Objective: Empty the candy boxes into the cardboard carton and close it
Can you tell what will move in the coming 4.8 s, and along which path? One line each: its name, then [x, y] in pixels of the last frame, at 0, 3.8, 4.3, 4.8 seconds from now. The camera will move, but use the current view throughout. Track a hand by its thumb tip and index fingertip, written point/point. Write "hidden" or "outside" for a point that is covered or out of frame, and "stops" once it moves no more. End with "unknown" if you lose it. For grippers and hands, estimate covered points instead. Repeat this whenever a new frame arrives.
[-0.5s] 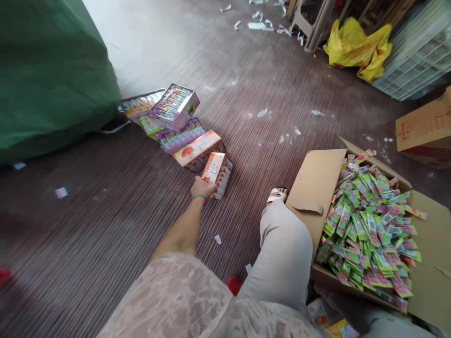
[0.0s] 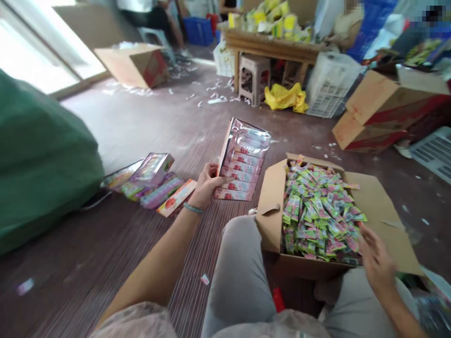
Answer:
peach-colored candy box: [242, 161] hidden [340, 172] [333, 168]

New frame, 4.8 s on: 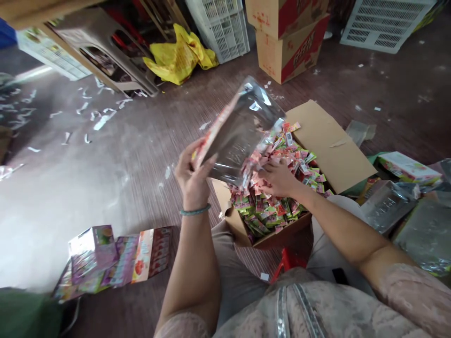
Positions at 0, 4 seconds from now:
left hand: [206, 156]/[191, 144] [189, 324]/[193, 298]

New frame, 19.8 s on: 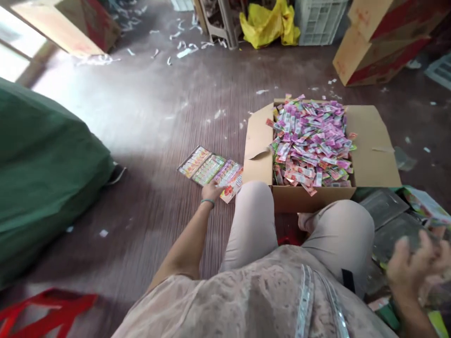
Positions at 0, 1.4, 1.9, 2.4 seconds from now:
peach-colored candy box: [232, 187] [324, 136] [294, 137] [298, 142]

